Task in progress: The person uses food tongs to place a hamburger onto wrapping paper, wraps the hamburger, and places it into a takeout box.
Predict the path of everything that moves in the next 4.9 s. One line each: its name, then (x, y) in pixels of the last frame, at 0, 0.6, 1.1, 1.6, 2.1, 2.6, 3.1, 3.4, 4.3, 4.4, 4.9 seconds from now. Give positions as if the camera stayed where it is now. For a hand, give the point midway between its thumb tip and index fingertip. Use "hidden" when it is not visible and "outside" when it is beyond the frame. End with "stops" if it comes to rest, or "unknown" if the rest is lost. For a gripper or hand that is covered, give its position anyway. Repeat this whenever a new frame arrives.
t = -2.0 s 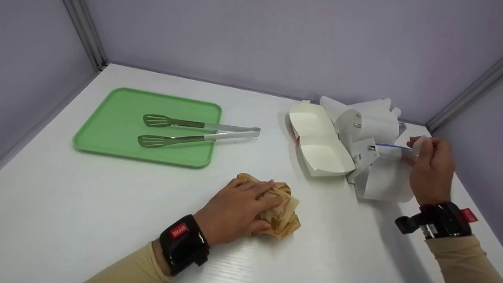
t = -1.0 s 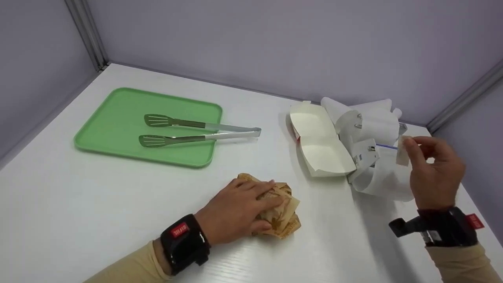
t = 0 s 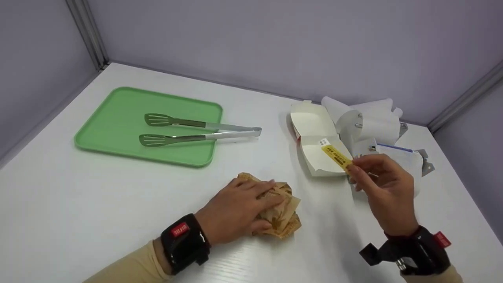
yellow sticker label: (336, 156) (310, 184) (298, 199) (293, 202) (295, 205) (293, 205) (289, 206) (288, 204) stops
right hand: (351, 165) (329, 184) (316, 192) (310, 196) (309, 200) (305, 206) (298, 208) (295, 209) (294, 210) (294, 210) (291, 201)

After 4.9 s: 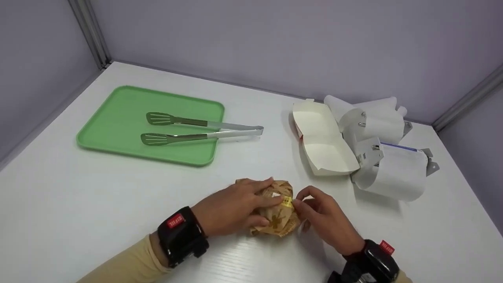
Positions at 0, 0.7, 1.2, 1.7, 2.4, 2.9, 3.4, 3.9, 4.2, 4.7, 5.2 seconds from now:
yellow sticker label: (288, 201) (284, 202) (284, 201) (284, 201) (284, 201) (284, 201) (284, 201) (280, 198) (280, 198) (282, 193) (295, 185)
hamburger wrapped in brown paper: (271, 208) (269, 207) (270, 208) (271, 207) (270, 208) (270, 206) (266, 205) (263, 204) (264, 204) (266, 200) (278, 192)
white clamshell takeout box: (323, 138) (323, 138) (323, 138) (323, 139) (316, 149) (313, 159) stops
left hand: (277, 211) (275, 209) (273, 209) (273, 200) (276, 210) (269, 196) (248, 174) (252, 192) (252, 196) (257, 190) (271, 178)
right hand: (293, 201) (291, 199) (329, 167) (330, 176) (317, 190) (318, 206) (293, 197) (272, 195) (271, 194) (273, 190) (287, 181)

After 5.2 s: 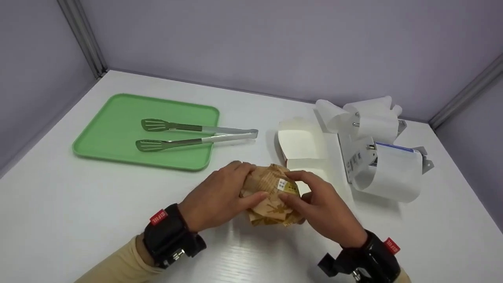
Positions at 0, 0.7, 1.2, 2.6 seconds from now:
yellow sticker label: (288, 187) (318, 171) (336, 163) hidden
hamburger wrapped in brown paper: (272, 194) (301, 179) (317, 168) hidden
left hand: (264, 180) (286, 164) (304, 158) unknown
right hand: (280, 183) (310, 167) (328, 159) unknown

